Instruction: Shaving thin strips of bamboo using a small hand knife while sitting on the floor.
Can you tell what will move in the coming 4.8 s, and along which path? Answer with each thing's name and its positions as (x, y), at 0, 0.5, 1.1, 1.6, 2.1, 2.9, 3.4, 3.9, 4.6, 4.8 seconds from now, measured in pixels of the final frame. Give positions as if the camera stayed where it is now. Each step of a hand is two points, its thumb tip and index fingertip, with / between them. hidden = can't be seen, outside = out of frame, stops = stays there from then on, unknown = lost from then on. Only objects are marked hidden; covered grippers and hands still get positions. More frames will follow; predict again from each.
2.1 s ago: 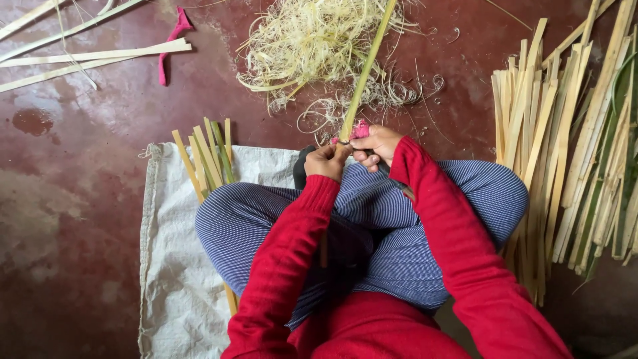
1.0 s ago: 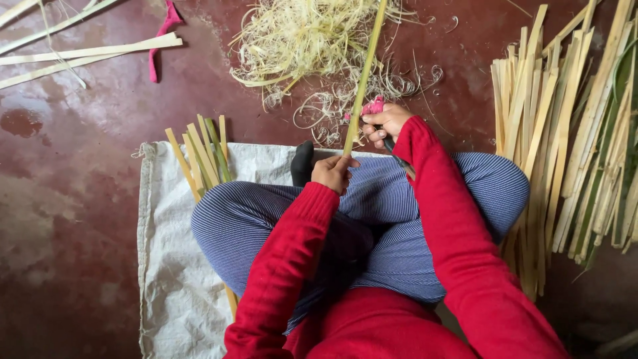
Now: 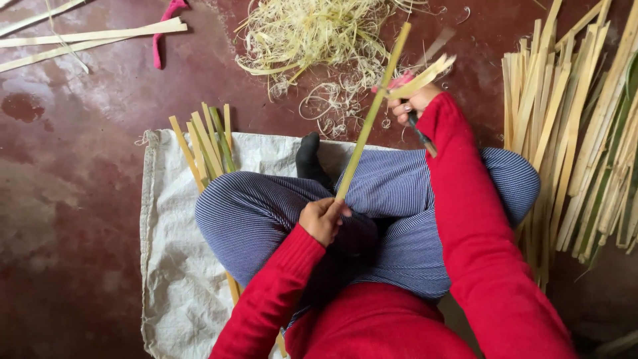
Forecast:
long yellow-green bamboo strip: (352, 168) (336, 207) (353, 169) (351, 128) (352, 120) (356, 121) (357, 140) (356, 150) (352, 115) (352, 117)
small dark-handled knife: (413, 120) (417, 120) (412, 128) (387, 166) (386, 161) (390, 149) (400, 137) (423, 114) (393, 153) (390, 158)
left hand: (339, 203)/(347, 216) (320, 244)/(328, 260) (343, 202)/(352, 210) (349, 143)/(352, 148) (352, 143)/(355, 158) (351, 150)/(355, 174) (351, 175)/(352, 199) (340, 196)/(337, 223) (353, 131)/(356, 141) (354, 137)/(356, 143)
right hand: (391, 91)/(396, 90) (396, 96)/(385, 94) (389, 91)/(389, 93) (355, 141)/(351, 135) (354, 138)/(353, 136) (358, 122)/(360, 120) (376, 109)/(367, 103) (404, 83)/(395, 81) (367, 121)/(369, 126) (361, 128)/(363, 131)

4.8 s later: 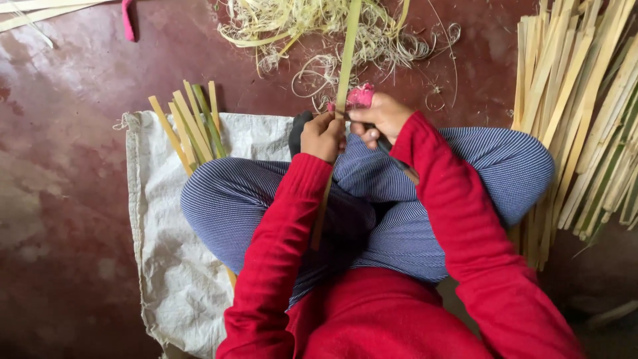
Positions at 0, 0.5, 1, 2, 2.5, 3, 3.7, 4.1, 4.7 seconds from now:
long yellow-green bamboo strip: (342, 97) (344, 106) (349, 112) (343, 115) (335, 102) (339, 111) (330, 156) (342, 144) (336, 134)
small dark-handled knife: (384, 143) (386, 129) (400, 113) (419, 78) (366, 142) (380, 124) (400, 111) (386, 139) (363, 136)
left hand: (344, 119)/(346, 126) (341, 123)/(348, 135) (342, 141)/(346, 154) (327, 155)/(333, 164) (330, 128)/(328, 126) (334, 139)/(333, 137) (311, 206)/(310, 203) (345, 157)/(334, 153) (352, 135)/(348, 129)
right hand: (351, 111)/(354, 113) (357, 97)/(363, 99) (373, 79)/(364, 73) (412, 45)/(405, 37) (341, 117)/(339, 119) (349, 95)/(349, 87) (378, 80)/(373, 73) (365, 106)/(362, 105) (359, 138)/(348, 155)

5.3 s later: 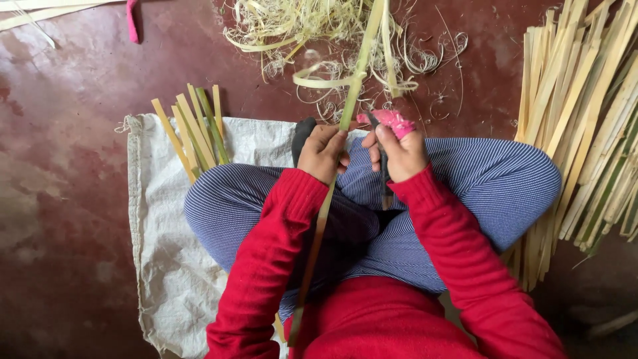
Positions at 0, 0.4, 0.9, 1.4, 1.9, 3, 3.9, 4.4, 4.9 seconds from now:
long yellow-green bamboo strip: (343, 128) (350, 133) (347, 128) (348, 148) (338, 150) (351, 104) (353, 121) (345, 110) (345, 108)
small dark-handled knife: (383, 160) (386, 158) (396, 147) (415, 110) (393, 128) (394, 125) (402, 115) (387, 150) (389, 148)
left hand: (345, 130)/(351, 132) (351, 136)/(352, 139) (351, 133)/(351, 152) (351, 143)/(343, 151) (353, 101)/(353, 111) (359, 108)/(348, 113) (354, 128)/(355, 134) (342, 120)/(342, 113) (353, 118)/(345, 121)
right hand: (376, 126)/(364, 141) (366, 124)/(364, 123) (368, 110)/(368, 110) (393, 71)/(387, 63) (366, 95)/(368, 97) (365, 96)/(370, 104) (382, 78)/(386, 76) (353, 117)/(354, 120) (355, 110)/(368, 120)

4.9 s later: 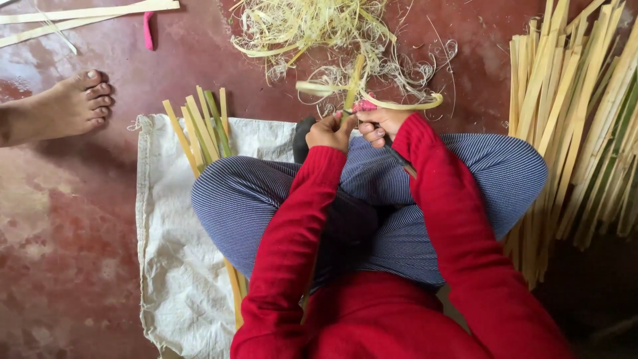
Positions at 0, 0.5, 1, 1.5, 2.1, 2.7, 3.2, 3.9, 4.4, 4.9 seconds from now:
long yellow-green bamboo strip: (347, 110) (353, 121) (347, 119) (348, 110) (359, 120) (331, 169) (347, 103) (323, 198) (321, 203) (322, 210)
small dark-handled knife: (389, 148) (401, 128) (392, 141) (383, 146) (404, 120) (388, 118) (393, 110) (396, 135) (393, 128) (393, 126)
left hand: (354, 119)/(346, 122) (357, 130)/(354, 139) (348, 125)/(349, 126) (348, 122)/(344, 121) (357, 127)/(357, 138) (347, 104)/(349, 107) (343, 112)/(345, 114) (349, 109)/(346, 97) (344, 111)/(341, 102) (345, 109)/(341, 100)
right hand: (356, 110)/(369, 121) (372, 91)/(382, 94) (366, 104)/(372, 106) (353, 116)/(362, 123) (376, 91)/(378, 89) (352, 86)/(353, 82) (363, 75)/(360, 67) (361, 92)/(354, 60) (357, 92)/(348, 67) (359, 93)/(349, 69)

